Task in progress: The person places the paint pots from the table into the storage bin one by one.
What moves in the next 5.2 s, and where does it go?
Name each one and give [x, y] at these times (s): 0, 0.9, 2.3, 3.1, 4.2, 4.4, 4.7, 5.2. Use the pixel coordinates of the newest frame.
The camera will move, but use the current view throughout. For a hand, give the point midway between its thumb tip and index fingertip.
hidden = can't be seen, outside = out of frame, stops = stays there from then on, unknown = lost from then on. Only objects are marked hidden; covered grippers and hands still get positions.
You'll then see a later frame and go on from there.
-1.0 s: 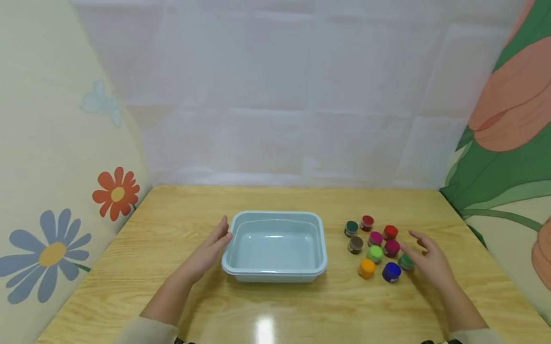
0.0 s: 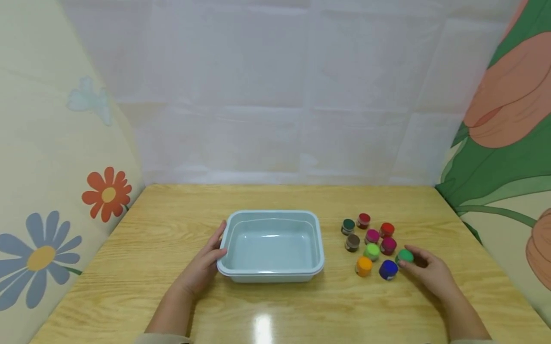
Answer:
green paint pot: [405, 258] [407, 241] [279, 222] [250, 232] [245, 238] stops
right hand: [382, 250] [384, 235] [259, 220] [229, 231] [226, 238] [228, 236] [239, 228] [271, 213]

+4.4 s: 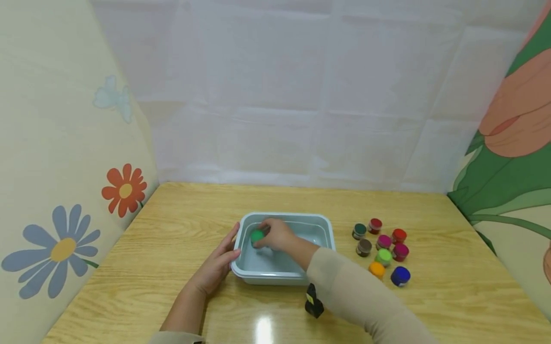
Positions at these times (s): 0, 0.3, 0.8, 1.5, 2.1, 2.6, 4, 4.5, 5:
blue paint pot: [400, 276] [400, 276] [400, 276] [400, 276] [400, 276] [400, 276] [403, 272] [399, 259] [374, 242]
right hand: [240, 235] [251, 228] [284, 215] [337, 219] [370, 238] [379, 255] [380, 265] [376, 251] [351, 236]

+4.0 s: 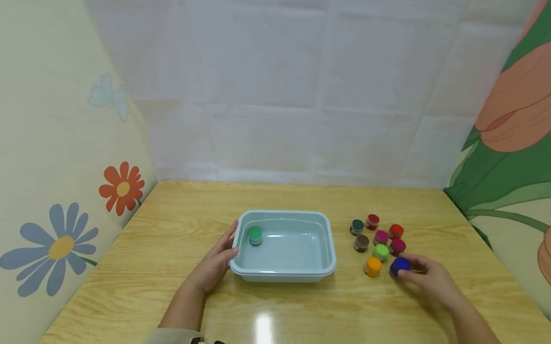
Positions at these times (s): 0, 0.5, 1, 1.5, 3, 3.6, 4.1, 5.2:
blue paint pot: [399, 268] [396, 254] [371, 238] [339, 227] [274, 231] [273, 237] [270, 237] [268, 236]
right hand: [377, 261] [373, 247] [349, 233] [318, 221] [253, 228] [253, 235] [253, 234] [267, 220]

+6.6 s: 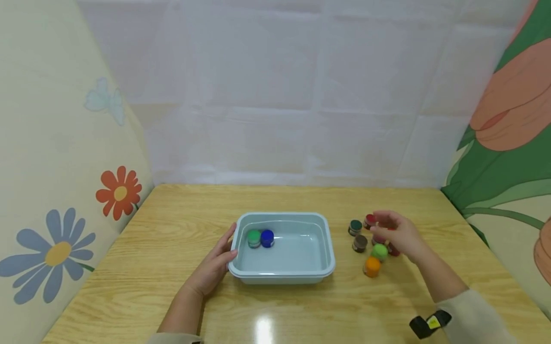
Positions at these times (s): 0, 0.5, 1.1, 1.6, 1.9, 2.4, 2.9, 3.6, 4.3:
magenta paint pot: [393, 250] [393, 250] [393, 250] [396, 246] [397, 245] [396, 234] [376, 225] [336, 221] [296, 224]
right hand: [352, 218] [372, 231] [375, 239] [374, 241] [375, 240] [374, 229] [353, 221] [315, 216] [276, 220]

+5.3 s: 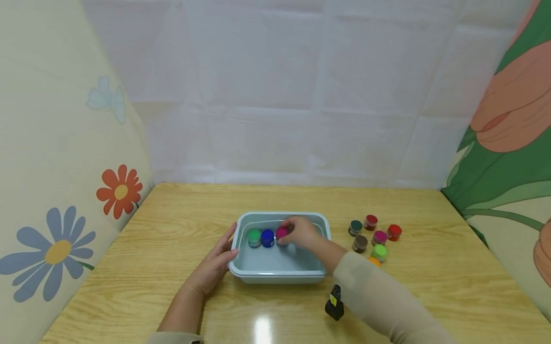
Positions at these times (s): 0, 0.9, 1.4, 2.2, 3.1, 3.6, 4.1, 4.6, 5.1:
orange paint pot: [375, 262] [375, 262] [375, 262] [375, 262] [375, 262] [372, 265] [371, 264] [360, 244] [333, 227]
right hand: [262, 233] [263, 230] [285, 214] [336, 227] [348, 254] [348, 259] [347, 257] [336, 238] [310, 221]

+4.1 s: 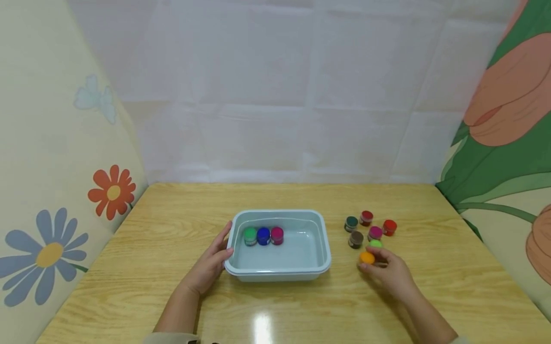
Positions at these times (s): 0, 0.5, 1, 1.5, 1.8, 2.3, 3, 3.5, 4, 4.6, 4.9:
orange paint pot: [367, 260] [356, 241] [328, 223] [300, 221] [293, 223] [291, 228] [291, 235] stops
right hand: [343, 253] [333, 235] [306, 219] [278, 218] [271, 221] [269, 226] [270, 232] [269, 232] [270, 221] [300, 211] [321, 214]

